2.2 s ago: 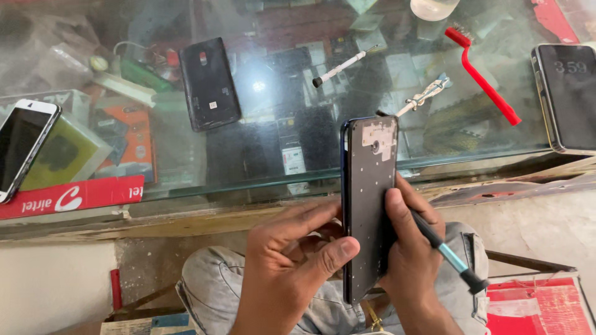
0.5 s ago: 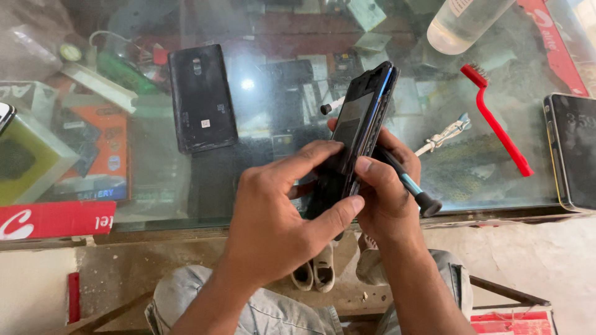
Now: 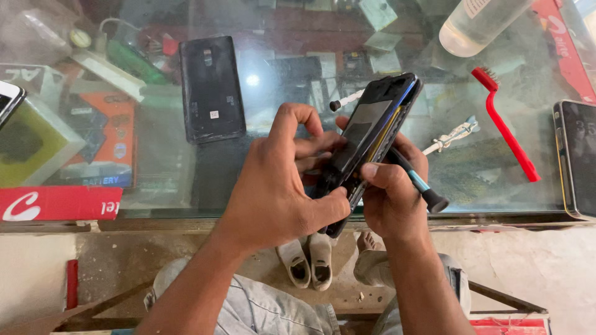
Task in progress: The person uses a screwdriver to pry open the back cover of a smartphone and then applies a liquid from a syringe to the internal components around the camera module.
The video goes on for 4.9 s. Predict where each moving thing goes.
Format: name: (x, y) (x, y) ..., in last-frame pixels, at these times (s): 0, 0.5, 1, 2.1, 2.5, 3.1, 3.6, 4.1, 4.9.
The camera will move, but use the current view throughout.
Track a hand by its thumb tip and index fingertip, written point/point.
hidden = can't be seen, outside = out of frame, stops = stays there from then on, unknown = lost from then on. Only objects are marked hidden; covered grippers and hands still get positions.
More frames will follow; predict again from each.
black smartphone without back cover: (371, 149) (373, 152) (378, 141) (351, 159) (315, 186) (325, 193) (292, 291) (309, 293) (275, 303)
black and teal screwdriver: (413, 177) (415, 175) (446, 179) (426, 205) (390, 233) (401, 242) outside outside outside
left hand: (342, 195)/(316, 130) (345, 193)/(321, 128) (345, 219)/(349, 168) (278, 246)/(247, 133) (345, 249)/(215, 160) (342, 262)/(241, 164) outside/(262, 222) outside/(258, 298) (192, 250)/(266, 198)
right hand: (375, 174)/(349, 121) (378, 173)/(353, 120) (403, 140)/(365, 109) (378, 162)/(349, 123) (369, 180)/(327, 170) (363, 219)/(330, 224) outside/(349, 294) (351, 296)/(350, 273) outside/(353, 300)

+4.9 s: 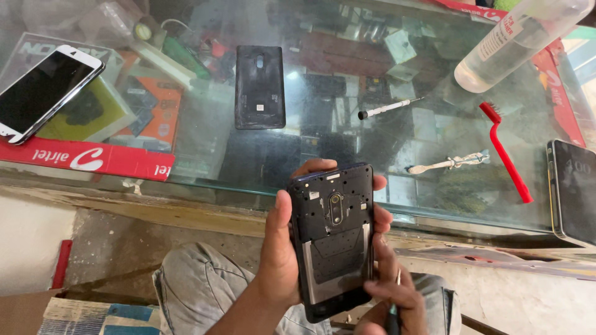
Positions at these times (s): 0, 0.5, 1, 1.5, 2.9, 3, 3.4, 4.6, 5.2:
black smartphone without back cover: (333, 240) (337, 257) (334, 241) (335, 185) (342, 181) stops
black and teal screwdriver: (394, 315) (442, 292) (482, 269) (449, 236) (403, 202) (403, 196) (440, 201) (380, 107) (368, 113)
left hand: (276, 190)/(332, 162) (278, 218)/(344, 186) (284, 188)/(345, 167) (308, 125)/(360, 136) (343, 144)/(335, 140) (338, 140)/(328, 124) (337, 141)/(320, 127) (328, 137)/(327, 132) (327, 135)/(324, 130)
right hand: (366, 294)/(379, 266) (414, 270)/(446, 267) (449, 244)/(466, 231) (460, 240)/(458, 239) (368, 217)/(390, 205) (368, 212)/(388, 199) (443, 208)/(438, 189) (373, 96)/(380, 105) (375, 104)/(371, 109)

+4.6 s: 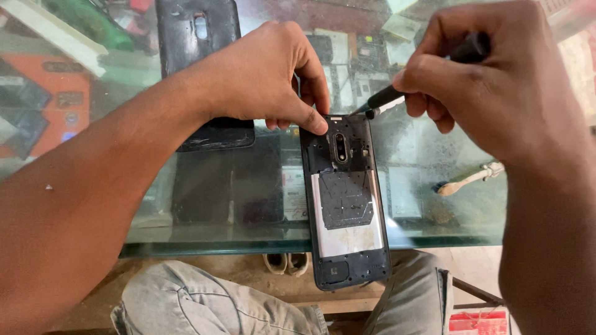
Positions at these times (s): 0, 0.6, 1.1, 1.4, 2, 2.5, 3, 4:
black smartphone without back cover: (346, 200) (342, 195) (339, 191) (339, 190) (349, 193) stops
black and teal screwdriver: (410, 84) (380, 82) (351, 89) (371, 78) (380, 78) (396, 82) (387, 84) (402, 75)
right hand: (400, 64)/(410, 80) (393, 70)/(384, 74) (373, 76)/(375, 79) (359, 94)/(366, 79) (366, 89)/(366, 77) (381, 108)/(391, 71) (374, 69)/(385, 29) (389, 79)/(380, 34)

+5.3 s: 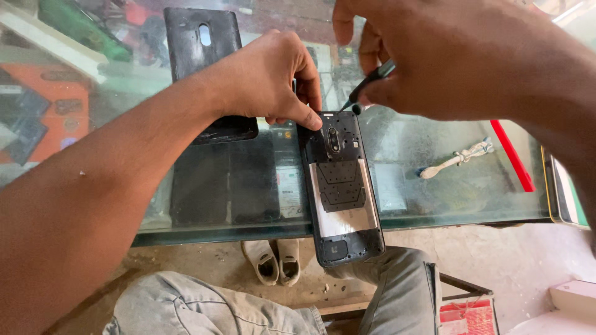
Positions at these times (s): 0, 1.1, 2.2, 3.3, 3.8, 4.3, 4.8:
black and teal screwdriver: (374, 78) (382, 68) (380, 68) (374, 60) (384, 56) (381, 59) (378, 58)
right hand: (364, 93)/(349, 43) (373, 95)/(374, 53) (372, 93)/(385, 66) (353, 87)/(414, 15) (339, 80)/(421, 21) (341, 82)/(421, 22) (342, 85)/(417, 20)

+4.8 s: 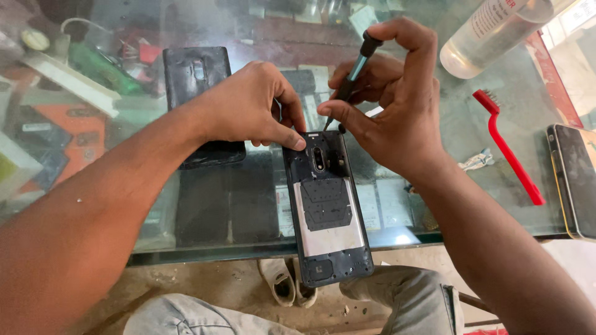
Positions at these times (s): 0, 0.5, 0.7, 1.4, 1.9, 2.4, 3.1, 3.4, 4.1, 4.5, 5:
black and teal screwdriver: (350, 81) (347, 82) (345, 80) (346, 82) (344, 83) (351, 82) (406, 111) (411, 112) (431, 115) (449, 118) (449, 118)
white screwdriver with black cap: (374, 112) (374, 112) (374, 112) (374, 112) (374, 112) (374, 112) (374, 112) (372, 111) (400, 65) (361, 82) (356, 84)
right hand: (322, 107)/(379, 46) (331, 109)/(371, 38) (325, 106)/(364, 32) (330, 105)/(369, 41) (330, 108)/(372, 41) (333, 110)/(379, 39) (399, 113)/(392, 79) (377, 114)/(366, 100) (393, 70)/(464, 2) (358, 85)/(410, 48) (352, 85)/(401, 52)

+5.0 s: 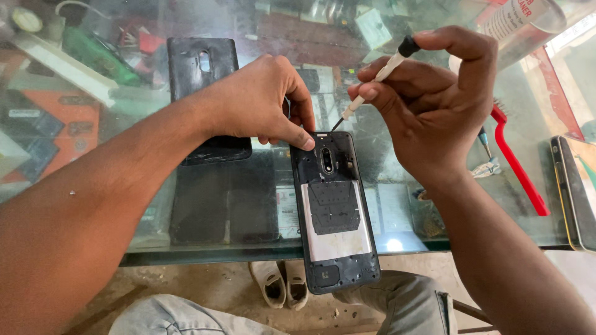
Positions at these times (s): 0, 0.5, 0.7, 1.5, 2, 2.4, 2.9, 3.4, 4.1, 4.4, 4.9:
white screwdriver with black cap: (376, 80) (376, 78) (374, 81) (367, 76) (364, 76) (370, 82) (368, 81) (375, 78) (370, 84) stops
right hand: (369, 82)/(424, 49) (366, 83)/(423, 48) (352, 92)/(416, 45) (348, 97)/(401, 30) (341, 108)/(400, 16) (349, 106)/(412, 41) (338, 111)/(402, 36) (354, 94)/(422, 37) (345, 104)/(409, 32) (345, 105)/(404, 35) (340, 104)/(399, 38)

